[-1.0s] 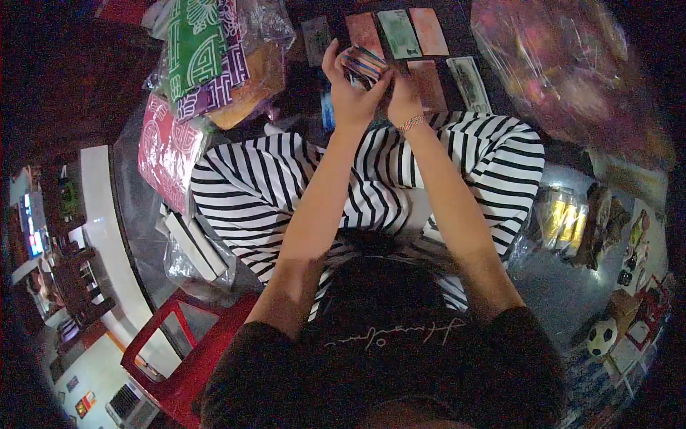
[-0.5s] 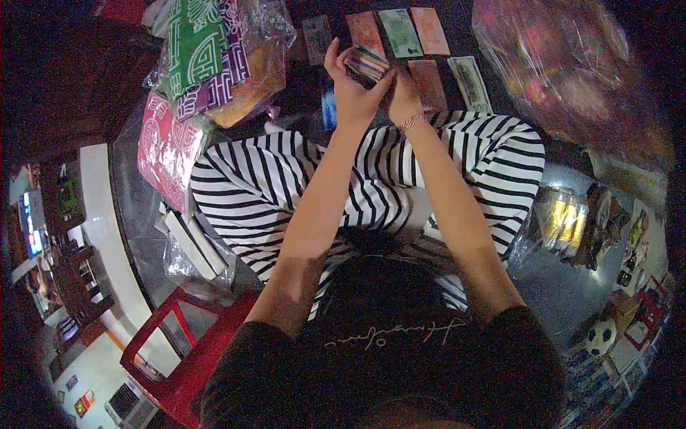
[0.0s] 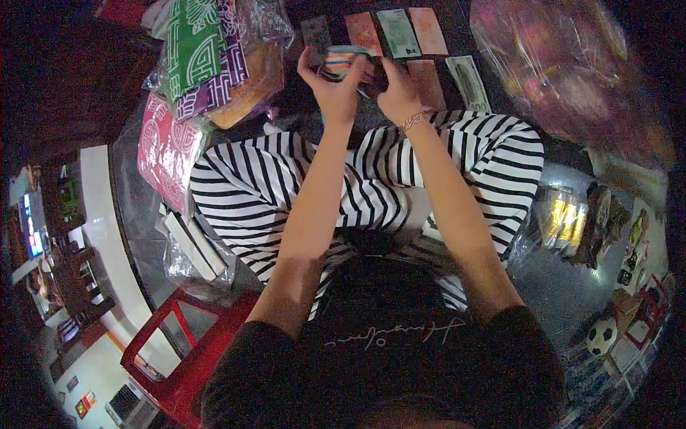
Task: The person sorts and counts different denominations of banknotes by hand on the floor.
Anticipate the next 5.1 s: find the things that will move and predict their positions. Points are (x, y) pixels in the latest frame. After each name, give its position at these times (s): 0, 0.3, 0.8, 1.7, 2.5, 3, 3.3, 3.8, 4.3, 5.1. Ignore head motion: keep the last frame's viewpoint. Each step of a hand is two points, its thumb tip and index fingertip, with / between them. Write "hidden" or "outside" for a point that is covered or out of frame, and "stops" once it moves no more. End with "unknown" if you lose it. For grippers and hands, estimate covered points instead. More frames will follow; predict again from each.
stack of multicolored banknotes: (349, 64) (355, 70) (368, 68) (359, 65) (369, 80) stops
left hand: (361, 63)/(312, 51) (347, 59)/(314, 61) (314, 63)/(297, 69) (301, 73)/(302, 74) (362, 71)/(361, 68) (367, 96)/(362, 70) (369, 97)/(362, 78) (378, 100)/(367, 78) (368, 81)/(368, 75) (367, 79)/(366, 73)
right hand: (380, 84)/(380, 62) (371, 88)/(373, 64) (378, 85)/(385, 66) (373, 83)/(384, 73) (363, 86)/(379, 65) (374, 88)/(388, 79) (375, 84)/(389, 76) stops

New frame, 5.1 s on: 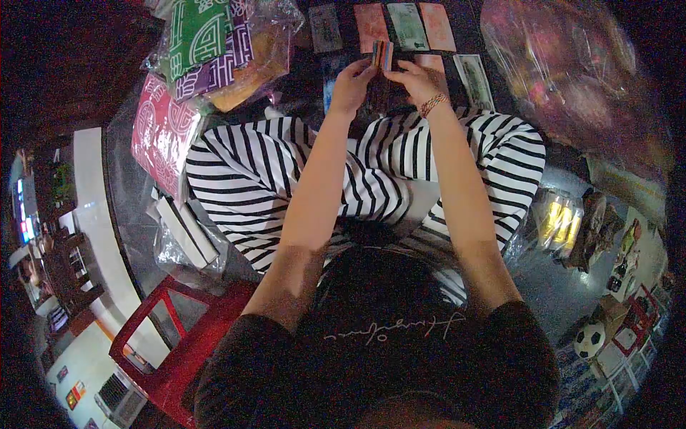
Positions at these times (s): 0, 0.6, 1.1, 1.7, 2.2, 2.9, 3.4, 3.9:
stack of multicolored banknotes: (381, 71) (383, 71) (382, 71) (384, 69) (383, 70) (381, 63) (381, 61) (339, 45)
left hand: (375, 68)/(374, 62) (378, 68)/(375, 65) (378, 71)/(373, 66) (378, 69)/(373, 65) (380, 72)/(374, 62) (387, 80)/(377, 62) (384, 85)/(377, 61) (334, 59)/(323, 30)
right hand: (383, 72)/(397, 65) (383, 73)/(398, 64) (384, 74)/(397, 66) (383, 72)/(397, 63) (382, 73)/(396, 61) (390, 57)/(388, 61) (396, 51)/(381, 54) (386, 72)/(393, 69)

